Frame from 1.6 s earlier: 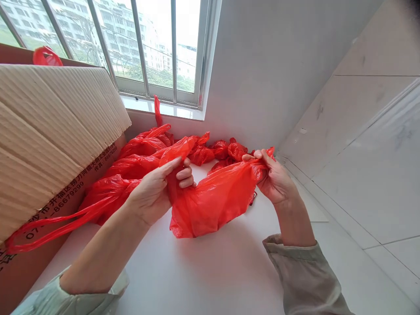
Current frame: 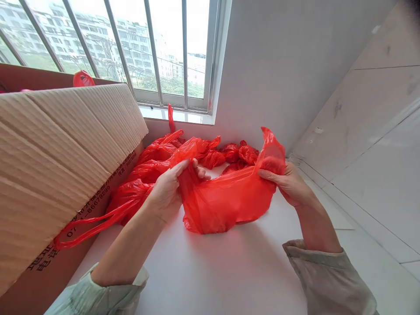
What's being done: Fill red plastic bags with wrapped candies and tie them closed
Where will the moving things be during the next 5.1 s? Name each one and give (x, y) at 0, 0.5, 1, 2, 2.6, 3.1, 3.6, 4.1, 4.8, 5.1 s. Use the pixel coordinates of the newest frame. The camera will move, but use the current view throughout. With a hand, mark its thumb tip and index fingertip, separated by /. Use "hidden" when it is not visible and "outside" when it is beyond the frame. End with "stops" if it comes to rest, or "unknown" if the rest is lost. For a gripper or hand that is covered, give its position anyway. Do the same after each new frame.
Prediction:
filled red plastic bag: (224, 199) (224, 204) (219, 204) (216, 240) (213, 234) (211, 235) (205, 232) (208, 227) stops
left hand: (191, 159)/(197, 166) (202, 196)/(211, 177) (202, 167)/(193, 174) (235, 190)/(226, 221) (229, 176)/(233, 200) (230, 211)/(231, 211) (228, 203)/(222, 202) (210, 195)/(219, 193) (217, 207)/(226, 196) (223, 185)/(235, 179)
right hand: (255, 171)/(257, 172) (257, 171)/(256, 169) (246, 164)/(246, 170) (247, 181)/(222, 172) (226, 199)/(231, 199) (232, 190)/(221, 177) (220, 219)/(213, 201) (220, 207)/(222, 203) (224, 187)/(225, 199) (223, 186)/(222, 193)

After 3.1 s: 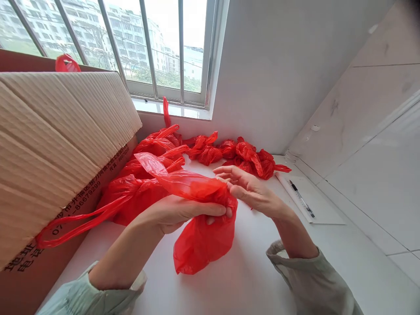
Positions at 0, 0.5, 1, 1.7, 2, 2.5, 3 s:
filled red plastic bag: (206, 232) (200, 229) (203, 224) (204, 226) (203, 225) (221, 195) (213, 214)
left hand: (226, 207)/(228, 208) (224, 199)/(218, 198) (206, 191)/(215, 189) (213, 204)/(222, 193) (220, 181)/(232, 175) (207, 167)/(222, 164) unknown
right hand: (228, 186)/(217, 173) (216, 216)/(209, 197) (215, 204)/(218, 200) (220, 183)/(221, 195) (220, 182)/(218, 190) (238, 173)/(244, 182) (223, 182)/(230, 186)

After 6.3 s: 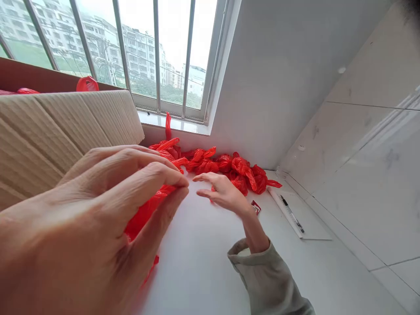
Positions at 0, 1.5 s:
left hand: (181, 197)/(190, 194) (214, 214)/(213, 221)
right hand: (196, 192)/(192, 182) (240, 220)/(238, 221)

